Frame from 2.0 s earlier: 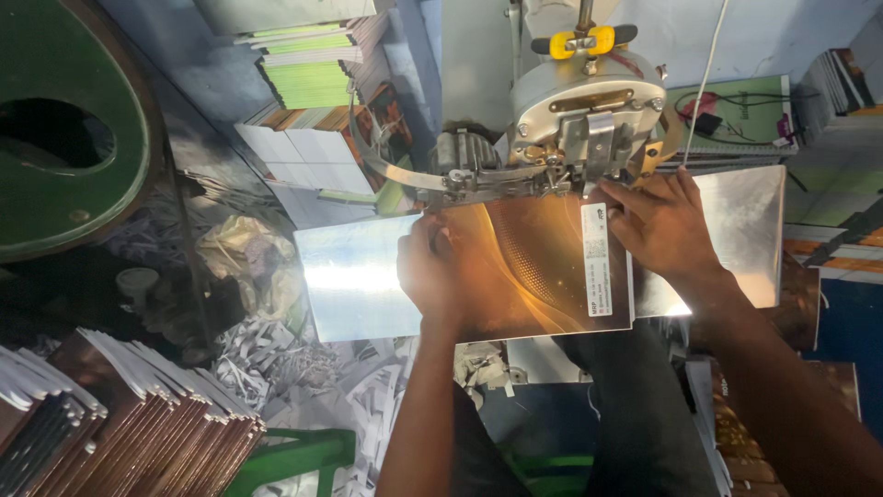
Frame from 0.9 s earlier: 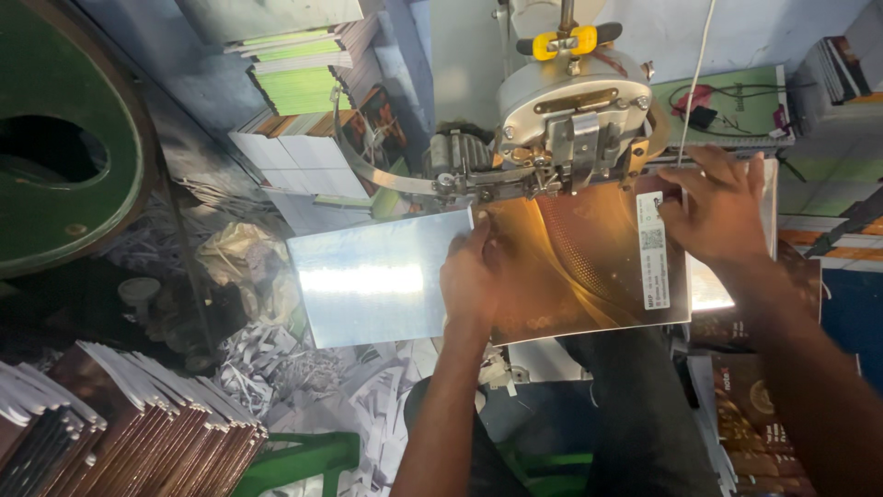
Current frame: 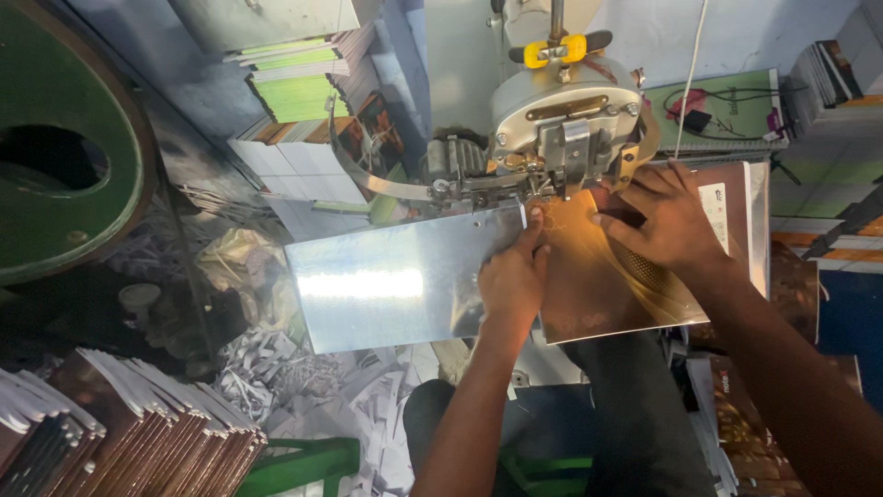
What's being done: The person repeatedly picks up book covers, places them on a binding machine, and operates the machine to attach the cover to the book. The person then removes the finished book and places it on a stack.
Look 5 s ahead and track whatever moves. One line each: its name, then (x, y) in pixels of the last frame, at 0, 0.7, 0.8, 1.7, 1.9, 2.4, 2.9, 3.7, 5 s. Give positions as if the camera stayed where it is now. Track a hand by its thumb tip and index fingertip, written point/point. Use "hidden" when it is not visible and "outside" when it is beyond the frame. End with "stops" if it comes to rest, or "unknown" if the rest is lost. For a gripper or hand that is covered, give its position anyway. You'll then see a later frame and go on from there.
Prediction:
brown and gold notebook: (642, 257) (655, 252) (671, 248) outside outside (811, 404) (807, 389) stops
left hand: (547, 249)/(541, 212) (546, 267)/(538, 232) (548, 272)/(545, 264) (551, 276)/(543, 276) (552, 277)/(542, 276) (552, 278)/(539, 280) (546, 286)/(534, 281) (513, 280)/(507, 262) (295, 352)/(281, 338)
right hand: (600, 226)/(610, 185) (653, 227)/(640, 174) (669, 217)/(660, 172) outside outside (851, 463)/(830, 425) (848, 358)/(844, 311) (641, 261)/(637, 231) (401, 259)/(402, 213)

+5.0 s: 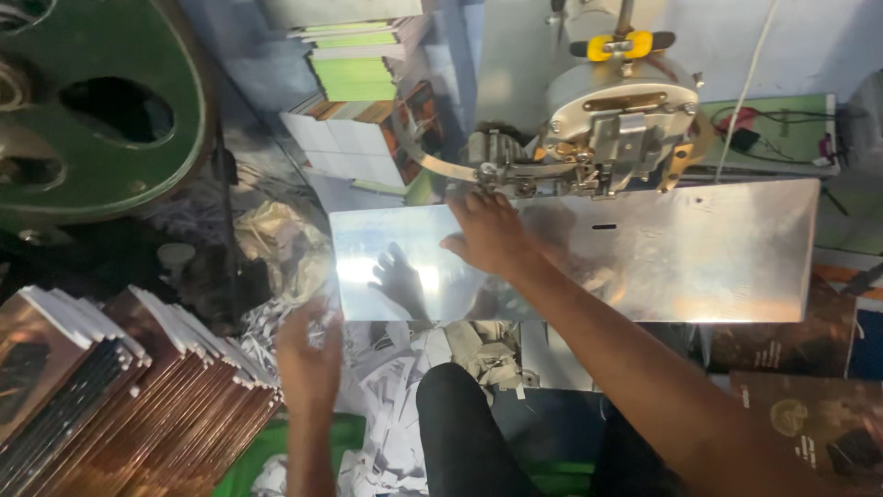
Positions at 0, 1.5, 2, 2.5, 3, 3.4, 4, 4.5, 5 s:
brown and gold notebook: (33, 367) outside (3, 426) (81, 399) (238, 332) (300, 301) (333, 294) (333, 282) (285, 284)
left hand: (336, 317)/(324, 301) (43, 419)/(38, 406) (118, 409)/(111, 387) (174, 424)/(175, 396) (150, 346)/(95, 314) (211, 309)/(174, 277) (248, 298)/(212, 285) (272, 356)/(265, 332) (250, 360)/(240, 336)
right hand: (444, 244)/(451, 199) (440, 245)/(441, 196) (270, 291)/(272, 270) (226, 346)/(221, 341) (359, 303)/(350, 298) (409, 289)/(396, 280) (435, 287)/(423, 272) (435, 278)/(423, 265) (422, 305)/(400, 265)

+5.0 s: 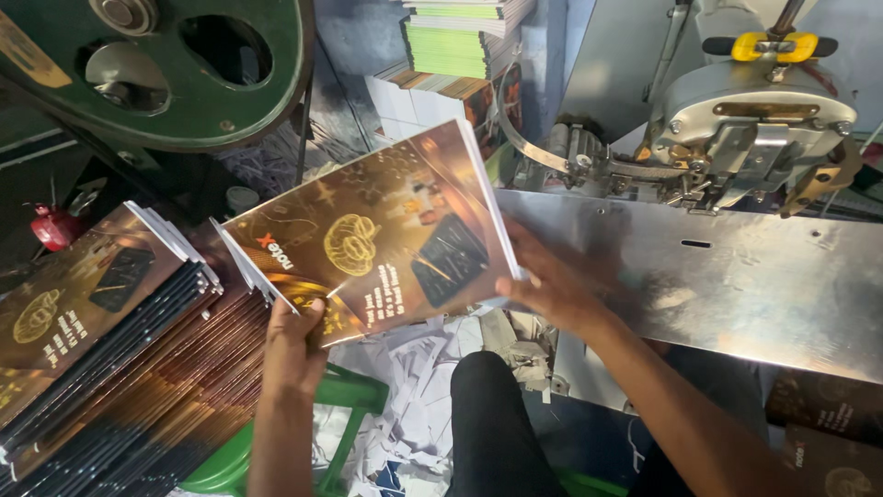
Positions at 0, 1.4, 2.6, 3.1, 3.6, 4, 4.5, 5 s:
brown and gold notebook: (375, 237) (481, 248) (606, 270) (627, 272) (632, 270) (663, 278) (697, 281) (721, 288)
left hand: (319, 305)/(314, 282) (404, 195)/(400, 194) (517, 207)/(506, 211) (540, 213)/(529, 219) (545, 214)/(538, 192) (569, 221)/(571, 203) (601, 222)/(606, 208) (626, 238)/(638, 210)
right hand: (499, 285)/(481, 242) (555, 209)/(569, 238) (697, 231)/(718, 251) (726, 247)/(745, 209) (729, 246)/(749, 207) (768, 249)/(791, 213) (815, 256)/(833, 212) (757, 242)/(774, 207)

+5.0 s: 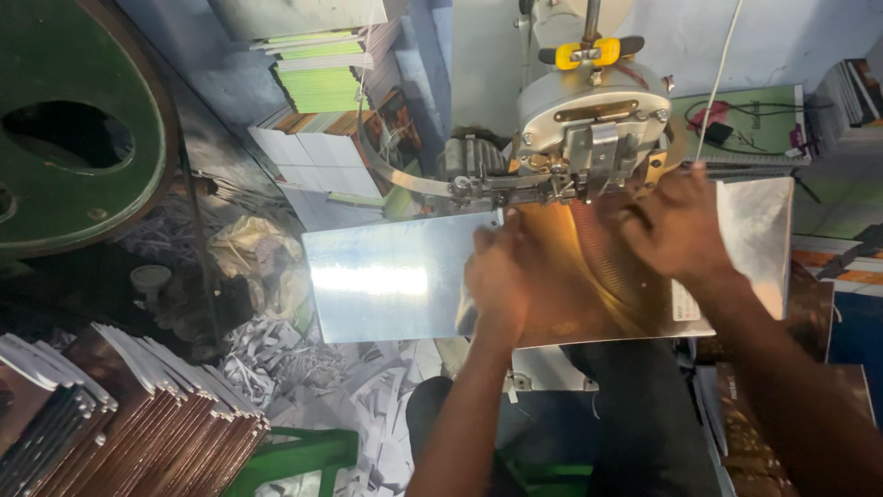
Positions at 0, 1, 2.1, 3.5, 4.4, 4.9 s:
brown and gold notebook: (607, 269) (660, 266) outside (809, 417) stops
left hand: (515, 243)/(518, 213) (558, 248)/(552, 214) (551, 271)/(542, 261) (556, 273)/(547, 268) (524, 281)/(521, 277) (437, 294)/(435, 277)
right hand: (625, 220)/(631, 185) (620, 231)/(634, 187) outside/(868, 200) (849, 440)/(862, 392) (632, 283)/(618, 242) (466, 279)/(444, 245)

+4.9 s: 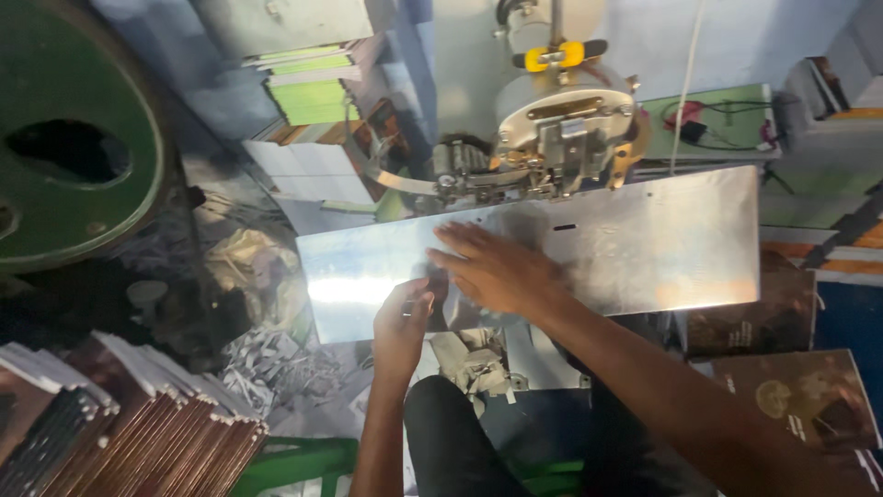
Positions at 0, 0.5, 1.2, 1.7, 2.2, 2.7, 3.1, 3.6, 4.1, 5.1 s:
brown and gold notebook: (19, 407) (19, 407) outside outside outside outside (96, 435) (247, 362) (279, 339) (240, 334)
left hand: (428, 296)/(425, 281) (326, 329)/(321, 318) (58, 452)/outside (16, 475)/outside (128, 465)/(108, 446) (142, 492)/(141, 468) (84, 410)/(17, 389) (211, 350)/(187, 332) (228, 338)/(196, 326) (257, 412)/(247, 396)
right hand: (455, 281)/(432, 249) (398, 251)/(393, 212) (400, 258)/(391, 220) (396, 259)/(388, 218) (181, 358)/(183, 375) (211, 392)/(199, 377) (317, 343)/(299, 325) (403, 313)/(384, 293) (425, 302)/(411, 283) (411, 321)/(396, 259)

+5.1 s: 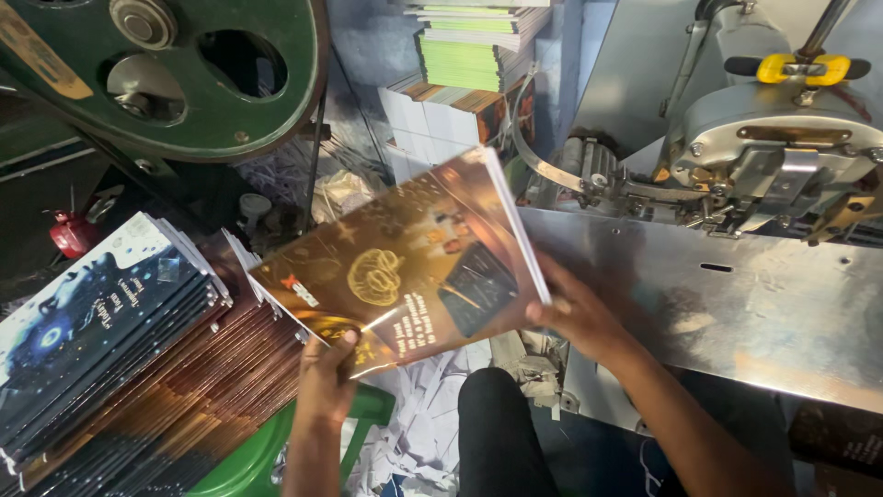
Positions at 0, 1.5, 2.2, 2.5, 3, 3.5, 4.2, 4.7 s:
brown and gold notebook: (403, 265) (494, 269) (564, 281) (606, 290) (647, 297) (650, 295) (716, 309) (729, 309)
left hand: (353, 339)/(348, 322) (419, 211)/(418, 217) (480, 217)/(469, 223) (515, 223)/(503, 227) (558, 230)/(545, 241) (558, 229)/(542, 219) (619, 256)/(618, 233) (635, 262)/(635, 235)
right hand: (527, 307)/(527, 243) (575, 234)/(589, 261) (662, 239)/(670, 263) (707, 247)/(722, 265) (752, 268)/(777, 241) (761, 271)/(776, 234) (841, 284)/(858, 243) (850, 284)/(877, 247)

